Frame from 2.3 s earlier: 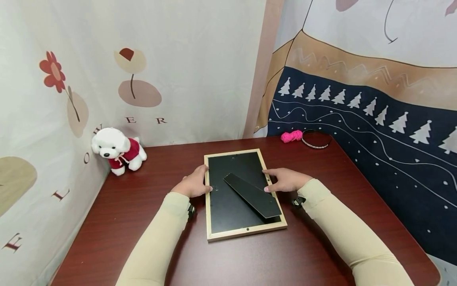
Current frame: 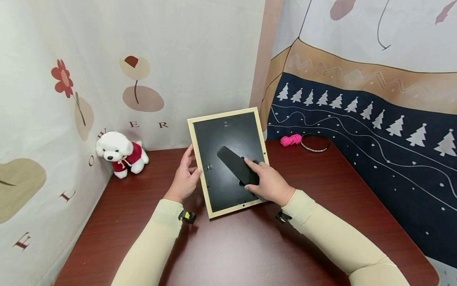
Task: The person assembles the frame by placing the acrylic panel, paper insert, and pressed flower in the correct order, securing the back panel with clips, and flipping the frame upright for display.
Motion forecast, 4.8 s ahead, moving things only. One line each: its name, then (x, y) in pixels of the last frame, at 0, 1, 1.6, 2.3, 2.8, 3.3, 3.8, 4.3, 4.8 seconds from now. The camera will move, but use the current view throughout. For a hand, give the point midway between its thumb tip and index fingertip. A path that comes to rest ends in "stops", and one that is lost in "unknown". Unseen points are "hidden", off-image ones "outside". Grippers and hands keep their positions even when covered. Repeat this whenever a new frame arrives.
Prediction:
wooden picture frame with pressed flowers: (231, 163) (223, 147) (219, 145) (219, 141) (225, 143) (228, 151) (230, 156) (233, 157) (235, 161)
left hand: (190, 156) (188, 157) (186, 160) (195, 166) (208, 172) (220, 178) (227, 180) (224, 178) (234, 188)
right hand: (238, 174) (240, 168) (249, 176) (255, 171) (257, 172) (260, 174) (261, 163) (252, 166) (262, 154)

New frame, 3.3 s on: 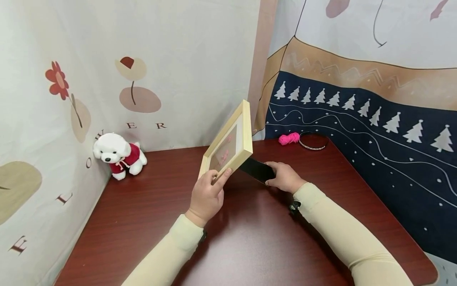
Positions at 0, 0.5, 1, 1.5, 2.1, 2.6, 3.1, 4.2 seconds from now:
wooden picture frame with pressed flowers: (226, 151) (228, 156) (230, 156) (232, 161) (234, 165) (230, 165) (227, 164) (227, 162)
left hand: (218, 178) (225, 180) (222, 178) (232, 187) (190, 165) (188, 169) stops
right hand: (258, 173) (260, 162) (250, 165) (260, 154) (265, 142) (257, 135) (252, 131) (250, 129)

